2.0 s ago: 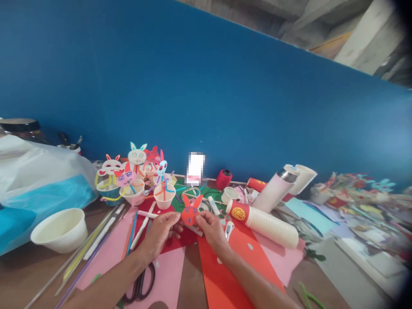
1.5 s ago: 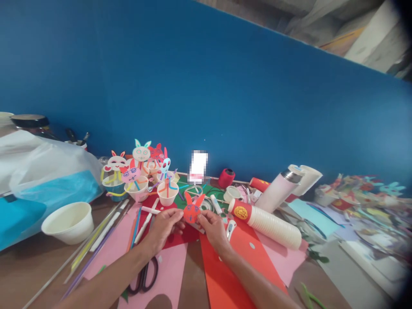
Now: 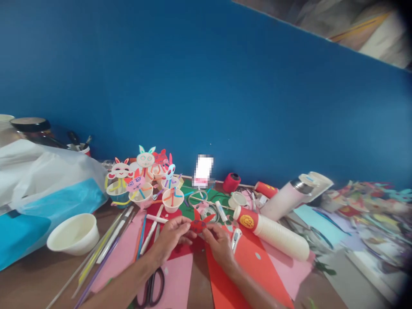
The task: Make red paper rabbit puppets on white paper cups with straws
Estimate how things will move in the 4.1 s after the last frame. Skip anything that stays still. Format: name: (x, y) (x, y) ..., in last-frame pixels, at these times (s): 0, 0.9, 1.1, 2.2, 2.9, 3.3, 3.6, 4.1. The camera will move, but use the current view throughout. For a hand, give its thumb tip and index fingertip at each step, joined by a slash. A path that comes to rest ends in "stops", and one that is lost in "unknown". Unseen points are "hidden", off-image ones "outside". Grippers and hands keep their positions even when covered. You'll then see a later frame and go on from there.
red paper rabbit head: (198, 226) (197, 227) (196, 226) (195, 229) (197, 228) (197, 227) (197, 228) (208, 210)
left hand: (192, 223)/(192, 225) (191, 222)/(190, 228) (192, 223)/(190, 228) (188, 223)/(188, 230) (162, 193)/(167, 192) (171, 194)/(174, 189) (170, 191)/(174, 190) unknown
right hand: (205, 228)/(201, 231) (203, 230)/(201, 236) (203, 230)/(201, 236) (201, 233)/(199, 238) (202, 232)/(199, 233) (202, 232)/(199, 235) (203, 231)/(200, 234) (216, 214)/(212, 220)

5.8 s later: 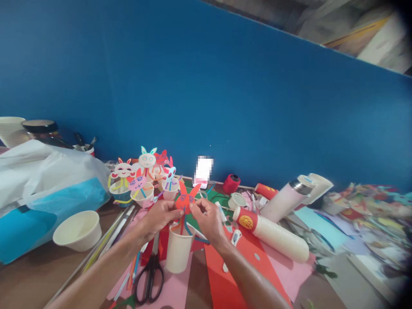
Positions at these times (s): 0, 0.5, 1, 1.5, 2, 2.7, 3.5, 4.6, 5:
left hand: (186, 212)/(188, 213) (184, 210)/(187, 211) (188, 213)/(190, 211) (188, 211)/(193, 206) (185, 212)/(192, 208) (188, 211)/(190, 211) (188, 212)/(191, 209) (188, 213)/(189, 215) (187, 212)/(189, 212)

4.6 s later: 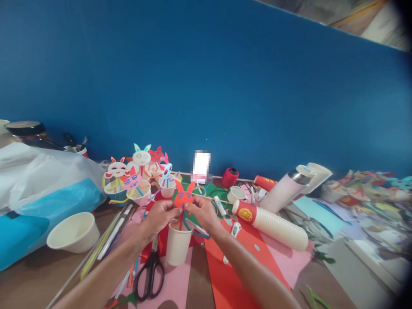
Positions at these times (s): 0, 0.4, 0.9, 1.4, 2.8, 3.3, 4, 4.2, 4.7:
red paper rabbit head: (183, 199) (183, 199) (184, 199) (199, 184) (188, 204) stops
white paper cup with straws: (178, 243) (176, 244) (177, 243) (169, 239) (161, 232) (164, 234) (166, 240) (167, 241) (162, 242)
white glue stick: (220, 206) (220, 206) (220, 206) (220, 206) (220, 206) (220, 206) (216, 203) (201, 203) (188, 202)
white glue stick cap: (216, 198) (216, 198) (216, 198) (216, 198) (216, 198) (216, 198) (211, 195) (197, 195) (183, 194)
left hand: (185, 210)/(186, 212) (184, 209)/(186, 209) (186, 212)/(188, 209) (178, 207)/(177, 207) (169, 200)/(168, 200) (171, 203)/(175, 201) (175, 207)/(175, 209) (176, 208)/(176, 210) (177, 207)/(177, 206)
right hand: (187, 205)/(188, 209) (186, 205)/(187, 209) (186, 204)/(186, 208) (201, 190)/(199, 194) (196, 202)/(194, 198) (220, 193)/(218, 194) (213, 198)/(214, 196) (202, 198)/(198, 198) (189, 202)/(187, 191)

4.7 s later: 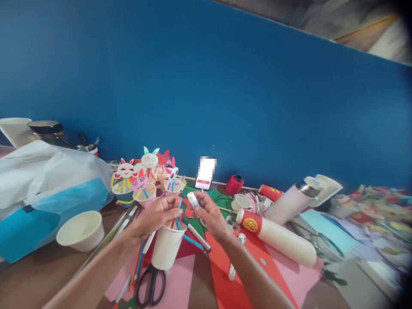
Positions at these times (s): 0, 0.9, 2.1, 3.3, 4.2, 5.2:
white paper cup with straws: (167, 246) (171, 246) (170, 238) (169, 240) (170, 240) (184, 253)
white glue stick: (196, 207) (188, 209) (183, 204) (184, 204) (182, 203) (215, 195)
white glue stick cap: (192, 198) (183, 200) (177, 194) (177, 195) (176, 194) hidden
left hand: (183, 211)/(183, 210) (186, 206)/(177, 213) (180, 200)/(173, 211) (180, 201)/(175, 212) (181, 202)/(174, 212) (193, 218)/(197, 216)
right hand: (195, 207)/(193, 196) (184, 215)/(190, 205) (192, 210)/(187, 218) (197, 207)/(187, 223) (192, 210)/(189, 221) (222, 192)/(215, 191)

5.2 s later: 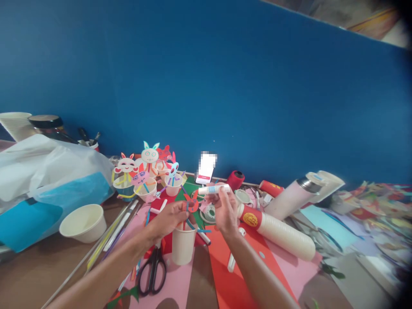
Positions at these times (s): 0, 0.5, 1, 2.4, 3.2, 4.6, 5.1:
white glue stick: (214, 190) (201, 201) (196, 206) (192, 210) (193, 209) (194, 207) (192, 209)
left hand: (193, 212)/(197, 210) (192, 211)/(195, 208) (194, 215)/(195, 216) (195, 216)/(194, 219) (194, 214)/(191, 219) (194, 214)/(196, 217) (195, 216)/(197, 216)
right hand: (222, 187)/(215, 186) (199, 205)/(196, 197) (195, 211)/(189, 203) (190, 216)/(185, 206) (191, 215)/(186, 206) (193, 212)/(187, 203) (190, 216)/(185, 206)

